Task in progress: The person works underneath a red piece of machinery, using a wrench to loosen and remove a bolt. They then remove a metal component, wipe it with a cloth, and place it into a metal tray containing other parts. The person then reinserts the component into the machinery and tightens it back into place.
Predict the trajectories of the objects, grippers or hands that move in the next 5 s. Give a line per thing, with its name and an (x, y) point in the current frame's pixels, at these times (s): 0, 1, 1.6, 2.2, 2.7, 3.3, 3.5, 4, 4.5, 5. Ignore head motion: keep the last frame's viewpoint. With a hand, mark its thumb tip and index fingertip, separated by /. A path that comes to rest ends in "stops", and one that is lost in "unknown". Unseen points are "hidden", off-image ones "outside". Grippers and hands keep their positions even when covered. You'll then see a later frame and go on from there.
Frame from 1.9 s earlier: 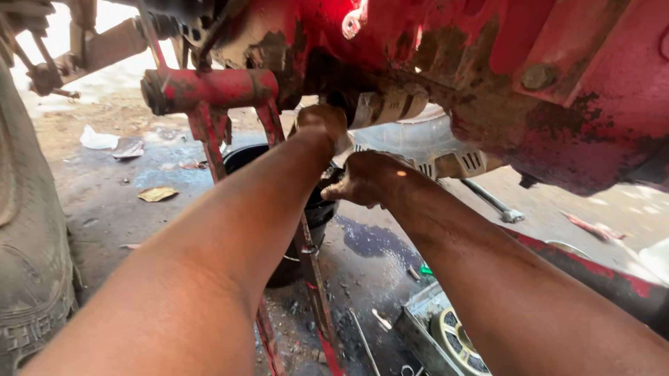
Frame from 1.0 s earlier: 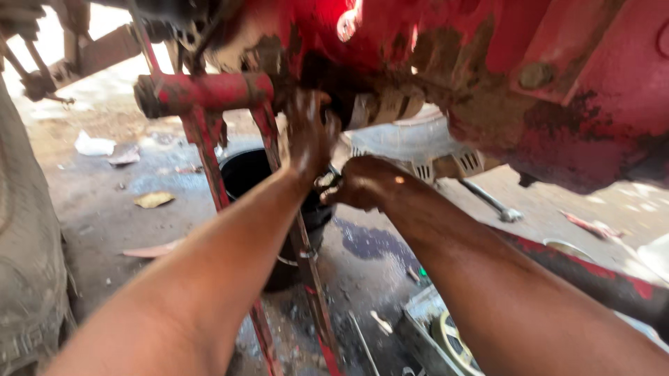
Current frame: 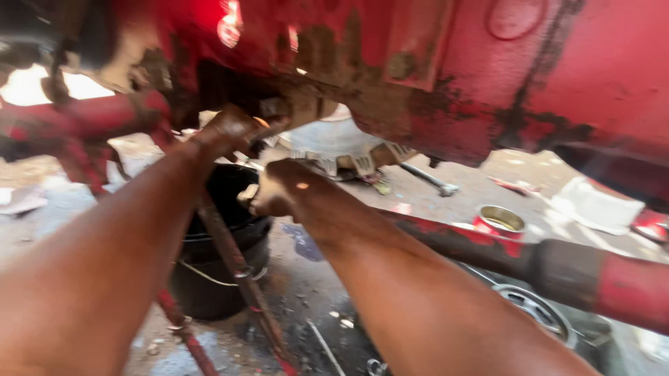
left hand: (271, 123)/(260, 139) (288, 115)/(273, 129) (302, 126)/(282, 112) (304, 113)/(293, 128) (299, 109)/(301, 119) (302, 114)/(290, 123) (303, 114)/(287, 123) (303, 121)/(285, 126) (308, 116)/(290, 122) (299, 96)/(297, 108)
right hand: (246, 212)/(273, 205) (252, 201)/(283, 203) (263, 191)/(285, 190) (268, 186)/(288, 182) (271, 185)/(297, 190) (269, 185)/(294, 187) (272, 184)/(297, 188) (268, 185)/(297, 187) (276, 177)/(295, 179) (274, 176)/(297, 179)

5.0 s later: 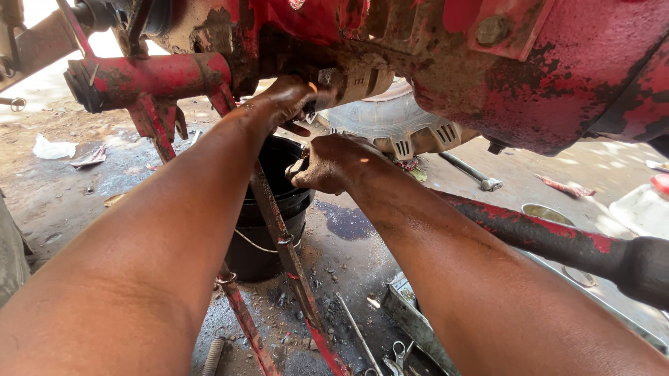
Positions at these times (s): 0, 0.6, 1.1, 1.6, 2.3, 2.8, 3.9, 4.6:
dark oily rag: (307, 109) (309, 104) (311, 100) (309, 107) (306, 115) (305, 122) (302, 127) hidden
left hand: (331, 80)/(329, 94) (349, 116)/(318, 104) (334, 68)/(329, 79) (340, 92)/(325, 100) (334, 99)/(317, 107) (326, 98)/(317, 96) (331, 112)/(315, 116) (313, 131)/(305, 103)
right hand: (293, 183)/(320, 189) (295, 179)/(322, 167) (299, 176)/(324, 176) (297, 177)/(328, 177) (291, 183)/(314, 178) (290, 190)/(315, 176) (286, 199)/(313, 192) (289, 202)/(313, 164)

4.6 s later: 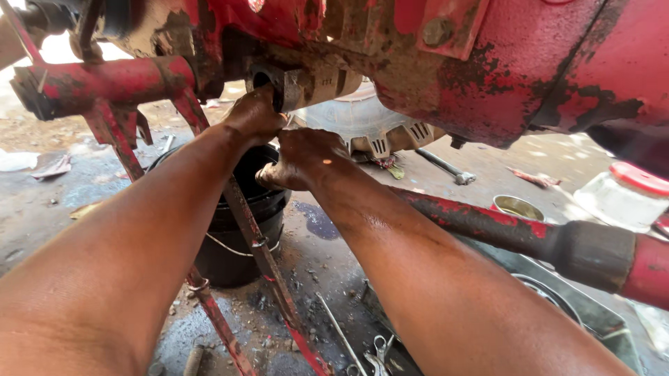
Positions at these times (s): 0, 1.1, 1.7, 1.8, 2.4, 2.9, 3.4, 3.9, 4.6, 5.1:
dark oily rag: hidden (271, 118) (234, 216) (259, 248) (326, 294) (376, 320) (359, 314) (346, 286) (340, 331) (353, 326)
left hand: (286, 119)/(277, 92) (286, 96)/(284, 97) (216, 193)/(229, 177) (238, 227)/(257, 214) (315, 285)/(315, 281) (367, 320)/(359, 308) (351, 308)/(342, 299) (344, 304)/(332, 298) (336, 301)/(315, 286) (339, 306)/(324, 293)
right hand: (265, 185)/(287, 149) (267, 197)/(295, 183) (238, 194)/(243, 167) (279, 247)/(275, 226) (347, 293)/(356, 283) (392, 316)/(395, 303) (374, 308)/(378, 304) (361, 304)/(363, 301) (363, 333)/(362, 321) (369, 300)/(370, 294)

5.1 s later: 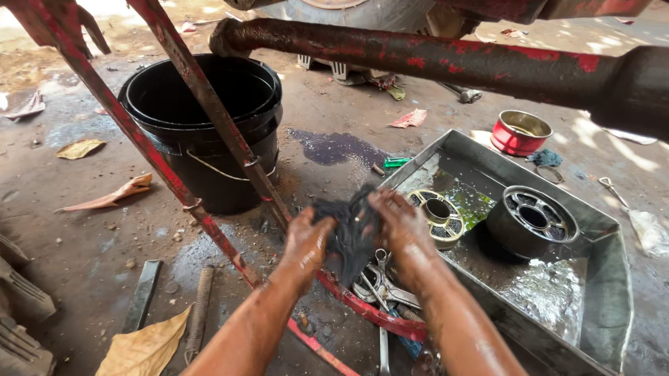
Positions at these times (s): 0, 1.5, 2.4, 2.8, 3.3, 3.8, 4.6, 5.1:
dark oily rag: (350, 230) (361, 237) (358, 239) (372, 194) (286, 155) outside outside (238, 3)
left hand: (335, 212)/(321, 205) (353, 213)/(354, 218) (351, 205)/(363, 210) (348, 178)/(347, 173) (273, 134)/(269, 130) outside outside outside
right hand: (364, 203)/(365, 200) (379, 231)/(376, 225) (373, 212)/(373, 200) (369, 202)/(375, 173) (391, 176)/(368, 177) (319, 238)/(326, 216) (348, 48)/(340, 44) (333, 51)/(320, 44)

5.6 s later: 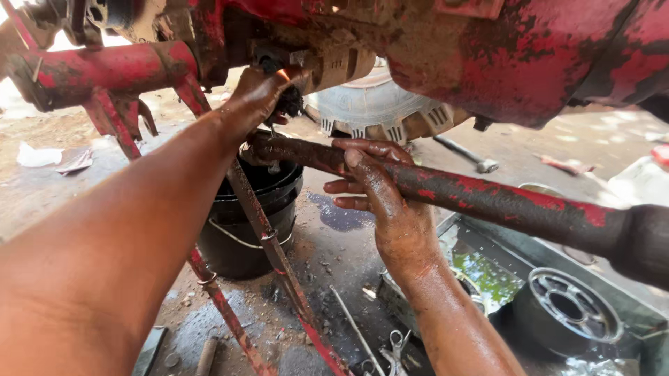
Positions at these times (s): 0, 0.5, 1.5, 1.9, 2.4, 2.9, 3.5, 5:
dark oily rag: (286, 96) (289, 97) (267, 73) (272, 80) (269, 71) (274, 70) (268, 71) (269, 91)
left hand: (304, 69)/(301, 85) (310, 80)/(299, 83) (251, 24)/(229, 30) (278, 35)/(251, 25) (267, 65)/(253, 55) (280, 78)/(268, 63) (266, 78)/(267, 49) (285, 88)/(290, 100)

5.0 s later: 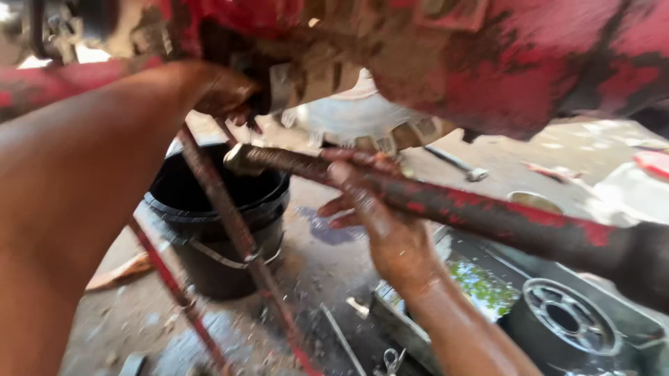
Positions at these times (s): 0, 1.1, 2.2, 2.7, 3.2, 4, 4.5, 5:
dark oily rag: (254, 108) (210, 201) (333, 340) (377, 358) (353, 343) (372, 356) (364, 340) hidden
left hand: (271, 105)/(276, 116) (196, 227)/(219, 227) (324, 341)/(325, 321) (324, 335)/(323, 328) (312, 320)/(340, 328) (334, 286)/(369, 293) (337, 284)/(334, 278) (371, 270)/(346, 249)
right hand: (341, 168)/(331, 156) (356, 266)/(357, 258) (342, 352)/(351, 322) (370, 340)/(375, 334) (385, 309)/(372, 293) (403, 296)/(391, 306) (379, 304)/(367, 294) (388, 309)/(360, 307)

